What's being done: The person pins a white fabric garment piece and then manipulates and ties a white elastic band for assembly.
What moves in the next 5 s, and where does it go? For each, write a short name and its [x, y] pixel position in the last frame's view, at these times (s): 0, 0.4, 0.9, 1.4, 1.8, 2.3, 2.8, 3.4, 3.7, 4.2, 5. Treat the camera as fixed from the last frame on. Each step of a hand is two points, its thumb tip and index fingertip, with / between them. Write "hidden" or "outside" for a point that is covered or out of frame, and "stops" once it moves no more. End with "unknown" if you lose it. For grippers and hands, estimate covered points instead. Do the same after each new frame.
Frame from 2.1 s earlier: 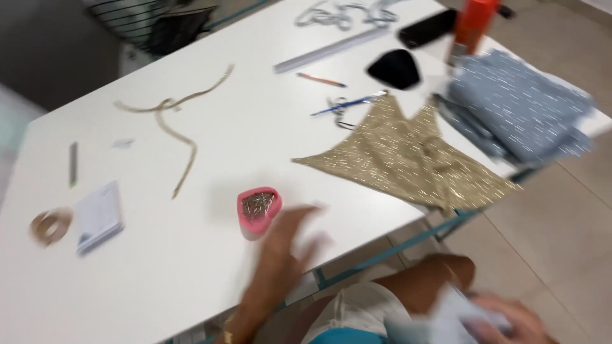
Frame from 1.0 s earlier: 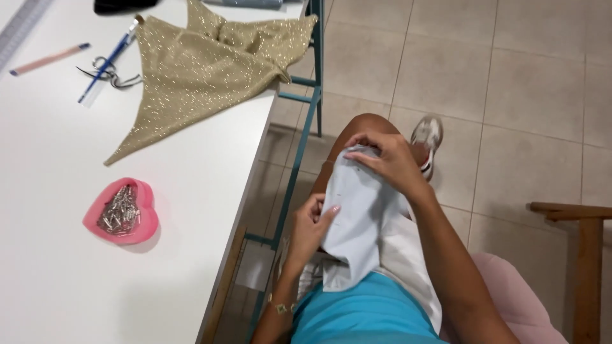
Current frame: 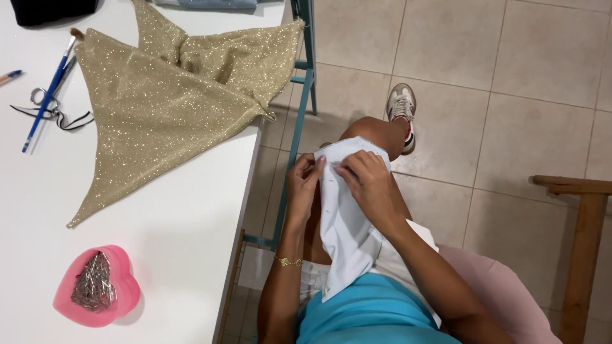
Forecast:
white fabric garment piece: [346, 215] [347, 214] [348, 214] [343, 215] [350, 201] [339, 197] [334, 212] [350, 195] [356, 173] [354, 180] [353, 186]
left hand: [325, 157]/[329, 160] [327, 159]/[332, 163] [325, 178]/[327, 181] [314, 177]/[319, 178] [319, 201]/[323, 205] [290, 198]/[292, 190] [311, 217]/[314, 212] [316, 204]/[321, 207] [318, 189]/[319, 192] [305, 198]/[308, 201] [292, 241]/[289, 246]
right hand: [337, 170]/[341, 169] [332, 170]/[338, 168] [330, 182]/[334, 182] [338, 188]/[339, 185] [324, 212]/[328, 210] [134, 282]/[145, 272] [293, 156]/[297, 151] [383, 124]/[397, 127] [334, 193]/[339, 190] [322, 215]/[327, 213] [305, 235]/[304, 233]

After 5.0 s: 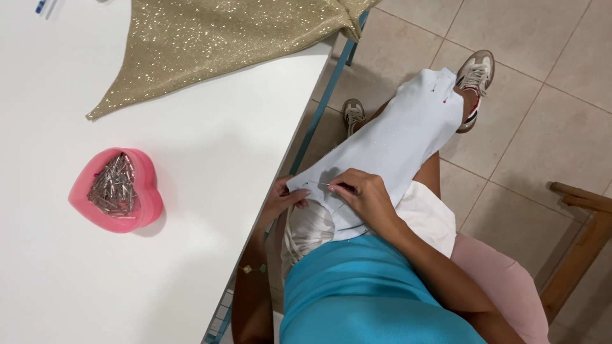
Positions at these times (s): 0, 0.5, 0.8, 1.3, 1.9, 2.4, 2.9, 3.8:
white fabric garment piece: [392, 148] [388, 148] [395, 131] [377, 144] [382, 146] [382, 142] [385, 145] [361, 160]
left hand: [311, 190]/[306, 195] [299, 177]/[299, 183] [295, 176]/[294, 168] [324, 198]/[317, 201] [335, 209]/[328, 197] [321, 195]/[314, 184] [310, 178]/[310, 182] [292, 149]/[294, 146]
right hand: [328, 187]/[328, 185] [308, 182]/[308, 180] [260, 186]/[260, 184] [110, 179]/[84, 183] [335, 203]/[334, 198] [334, 189]/[335, 186] [329, 184]/[331, 181] [333, 160]/[336, 140]

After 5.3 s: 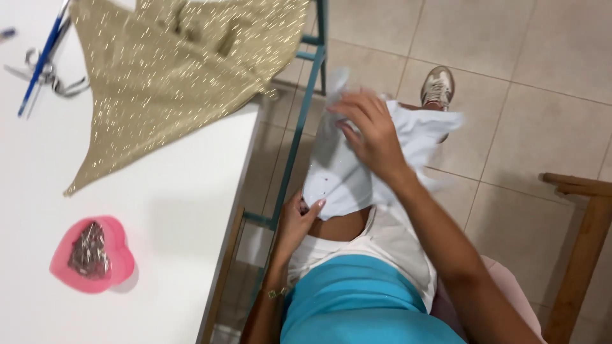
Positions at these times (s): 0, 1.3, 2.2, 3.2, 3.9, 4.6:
white fabric garment piece: [359, 167] [364, 155] [356, 160] [365, 177] [338, 188] [352, 205]
left hand: [327, 202]/[320, 189] [321, 173]/[320, 177] [324, 128]/[321, 138] [325, 213]/[324, 214] [316, 164]/[320, 172] [309, 202]/[318, 178]
right hand: [333, 130]/[330, 115] [321, 187]/[324, 184] [333, 142]/[332, 138] [95, 251]/[92, 261] [299, 156]/[302, 137] [431, 170]/[430, 166]

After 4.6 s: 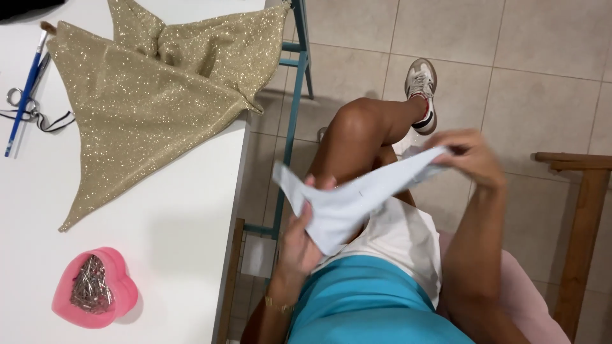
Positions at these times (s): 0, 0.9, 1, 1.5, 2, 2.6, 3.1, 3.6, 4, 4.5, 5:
white fabric garment piece: [352, 203] [348, 151] [351, 151] [351, 153] [352, 149] [355, 154] [353, 159] [354, 161] [347, 159] [337, 156] [342, 173]
left hand: [309, 204]/[316, 179] [293, 199]/[297, 199] [297, 198]/[297, 200] [299, 183]/[305, 186] [311, 172]/[314, 177] [323, 206]/[319, 213] [334, 199]/[316, 193] [331, 201]/[324, 203] [321, 144]/[319, 137] [306, 118]/[308, 113] [324, 150]/[326, 148]
right hand: [425, 160]/[424, 155] [313, 198]/[312, 195] [311, 204]/[313, 200] [325, 193]/[328, 192] [320, 180]/[319, 176] [343, 179]/[344, 178] [341, 187]/[342, 185] [345, 197]/[346, 195] [344, 173]/[345, 171] [339, 155]/[339, 153] [335, 152]/[333, 149]

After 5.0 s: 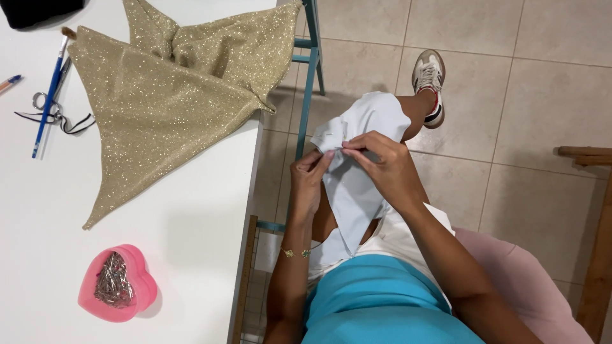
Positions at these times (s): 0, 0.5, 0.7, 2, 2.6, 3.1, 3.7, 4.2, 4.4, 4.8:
white fabric garment piece: [352, 172] [353, 165] [355, 172] [373, 152] [359, 167] [356, 169] [364, 138] [359, 255] [314, 336] outside
left hand: [333, 149]/[335, 146] [328, 145]/[326, 138] [328, 148]/[333, 148] [344, 143]/[344, 136] [338, 141]/[338, 142] [332, 140]/[331, 138] [350, 146]/[342, 142] [322, 307]/[312, 281] outside unknown
right hand: [344, 152]/[342, 149] [359, 155]/[358, 153] [359, 147]/[359, 146] [91, 293]/[105, 290] [344, 160]/[351, 151] [319, 157]/[323, 156] [117, 289]/[90, 274] [371, 306]/[347, 266] outside outside

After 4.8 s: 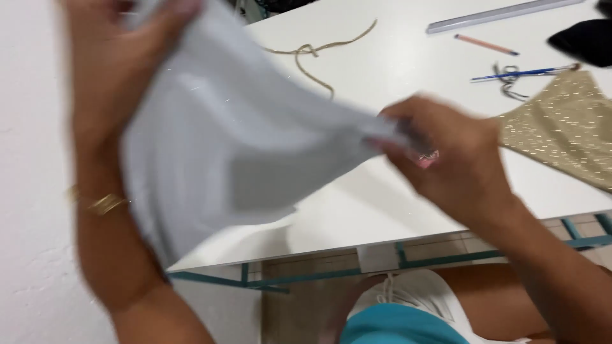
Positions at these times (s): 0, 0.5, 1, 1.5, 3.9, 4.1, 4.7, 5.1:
white fabric garment piece: [239, 134] [283, 140] [336, 171] [344, 119] stops
white elastic band: outside outside outside outside outside outside outside [431, 74]
left hand: [185, 6]/outside [180, 56]/[174, 69] [337, 118]/[333, 85] [477, 17]/[473, 18] outside outside outside [269, 57]/[276, 52]
right hand: [372, 147]/[384, 129] [385, 84]/[396, 73] [436, 98]/[452, 67] outside outside/[605, 215] outside outside outside

